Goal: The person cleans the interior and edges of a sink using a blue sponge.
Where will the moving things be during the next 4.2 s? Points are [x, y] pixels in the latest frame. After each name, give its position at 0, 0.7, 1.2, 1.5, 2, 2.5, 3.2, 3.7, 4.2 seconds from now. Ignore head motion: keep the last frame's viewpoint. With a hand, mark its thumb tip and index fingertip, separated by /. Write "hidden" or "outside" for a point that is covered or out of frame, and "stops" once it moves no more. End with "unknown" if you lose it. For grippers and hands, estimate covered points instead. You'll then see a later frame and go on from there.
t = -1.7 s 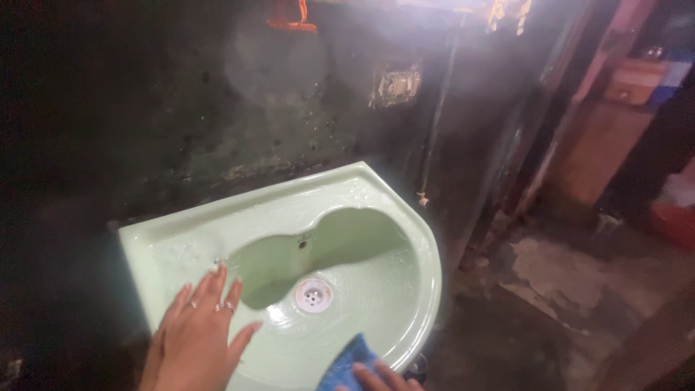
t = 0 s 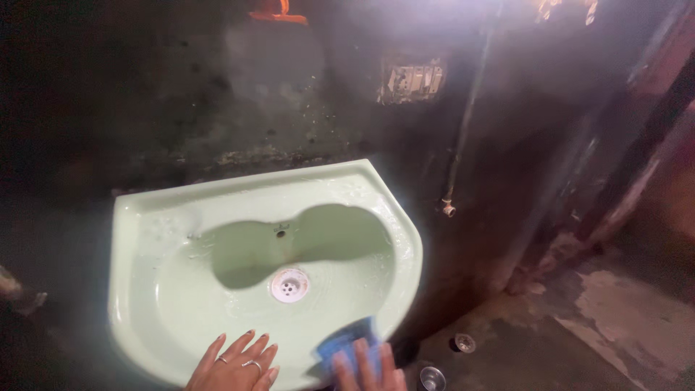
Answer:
blue sponge: hidden [360, 350] [304, 371] [375, 348] [376, 338] [384, 322] [397, 290] [398, 263] [388, 313]
left hand: [269, 372]/[272, 346] [238, 358]/[243, 337] [228, 351]/[234, 340] [235, 357]/[240, 339] [284, 368]/[287, 349] [313, 369]/[318, 348] [341, 363]/[343, 338] [361, 347]/[349, 309] [357, 368]/[342, 333]

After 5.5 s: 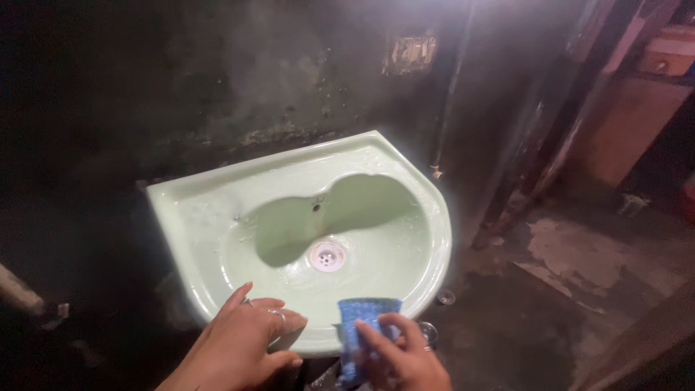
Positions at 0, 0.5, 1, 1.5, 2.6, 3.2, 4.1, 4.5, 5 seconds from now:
blue sponge: [367, 329] [343, 323] [351, 313] [317, 327] [272, 314] [238, 289] [196, 183] [159, 185] [159, 181]
left hand: [298, 368]/[303, 330] [275, 355]/[282, 317] [262, 334]/[263, 312] [253, 295]/[212, 248] [191, 281]/[184, 249] [194, 254]/[184, 216] [183, 259]/[179, 213] [186, 256]/[176, 219] [192, 254]/[179, 219]
right hand: [372, 358]/[361, 321] [347, 351]/[336, 324] [357, 339]/[351, 321] [326, 334]/[343, 320] [283, 332]/[285, 322] [252, 308]/[249, 290] [181, 219]/[185, 182] [161, 231]/[152, 202] [155, 216]/[157, 204]

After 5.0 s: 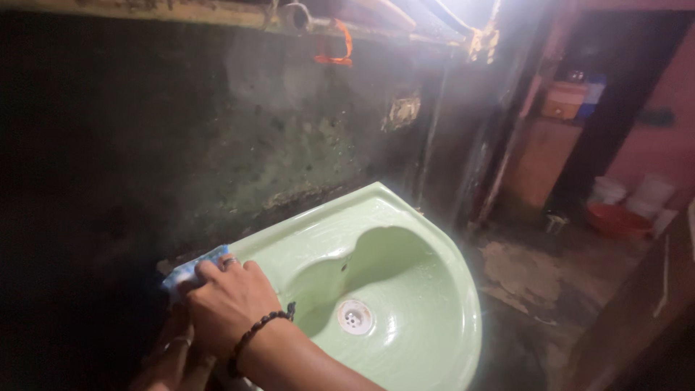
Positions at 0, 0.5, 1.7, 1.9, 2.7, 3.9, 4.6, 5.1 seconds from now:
blue sponge: [198, 272] [225, 243] [286, 219] [319, 215] [358, 217] [344, 242] [349, 241] [336, 238]
left hand: [208, 345]/[187, 306] [205, 327]/[179, 271] [268, 291]/[242, 238] [278, 284]/[247, 236] [321, 279]/[319, 236] [308, 286]/[305, 250] stops
right hand: [199, 313]/[195, 298] [236, 278]/[212, 257] [293, 250]/[279, 227] [326, 244]/[310, 226] [364, 239]/[348, 226] [359, 272]/[341, 245] [360, 274]/[339, 246] [354, 269]/[331, 243]

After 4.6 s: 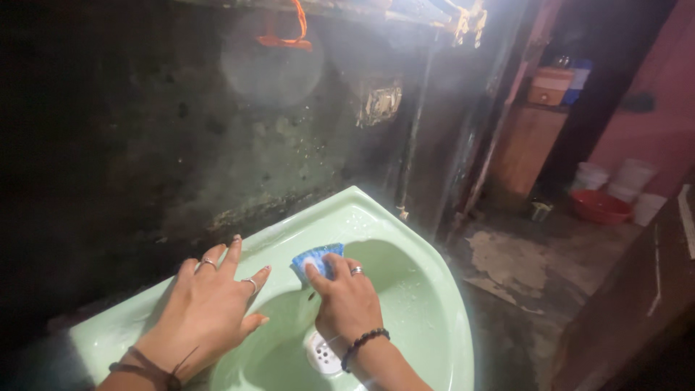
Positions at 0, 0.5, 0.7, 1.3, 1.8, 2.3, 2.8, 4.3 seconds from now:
blue sponge: [317, 263] [301, 259] [315, 236] [356, 226] [368, 222] [391, 231] [427, 268] [345, 331]
left hand: [261, 323]/[265, 269] [263, 320]/[266, 270] [272, 319]/[274, 261] [322, 311]/[308, 251] [332, 304]/[316, 247] [311, 314]/[304, 258] [292, 321]/[294, 261] [273, 350]/[255, 283]
right hand: [331, 303]/[305, 270] [323, 297]/[296, 265] [333, 264]/[308, 242] [374, 243]/[349, 230] [384, 239]/[361, 225] [406, 250]/[382, 234] [442, 291]/[420, 266] [374, 358]/[343, 346]

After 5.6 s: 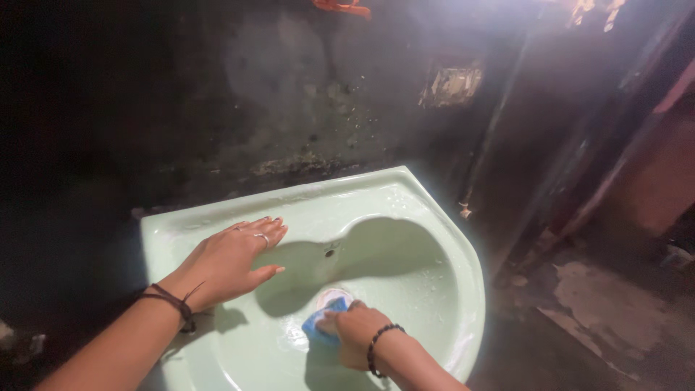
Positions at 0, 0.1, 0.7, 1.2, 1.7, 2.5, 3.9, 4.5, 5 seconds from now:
blue sponge: [324, 321] [321, 320] [278, 314] [290, 323] [295, 344] [359, 297] [344, 350] [363, 362] [350, 377]
left hand: [276, 269]/[285, 225] [274, 269]/[284, 226] [278, 264]/[280, 224] [278, 262]/[282, 223] [274, 256]/[280, 222] [281, 262]/[279, 223] [273, 298]/[273, 222] [272, 282]/[282, 223] [275, 289]/[282, 221]
right hand: [352, 351]/[320, 330] [346, 347]/[318, 323] [295, 346]/[279, 316] [311, 355]/[282, 329] [327, 370]/[291, 355] [365, 329]/[353, 303] [361, 370]/[347, 366] [372, 386]/[363, 373] [379, 390]/[370, 385]

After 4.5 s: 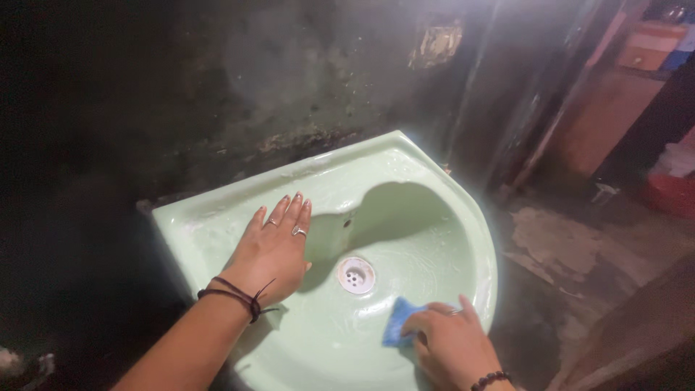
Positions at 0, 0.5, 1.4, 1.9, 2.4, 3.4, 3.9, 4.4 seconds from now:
blue sponge: [402, 324] [392, 339] [416, 284] [419, 281] [415, 285] [412, 312] [398, 346] [477, 371]
left hand: [306, 263]/[305, 204] [312, 270]/[307, 201] [403, 313]/[415, 289] [417, 307]/[416, 273] [413, 294]/[410, 278] [413, 319]/[422, 302] [397, 362]/[397, 350] outside/[478, 374]
right hand: [416, 343]/[402, 334] [422, 346]/[411, 343] [437, 297]/[423, 288] [432, 298]/[426, 269] [430, 294]/[436, 257] [465, 296]/[448, 255] [471, 292]/[454, 259] [485, 320]/[464, 291]

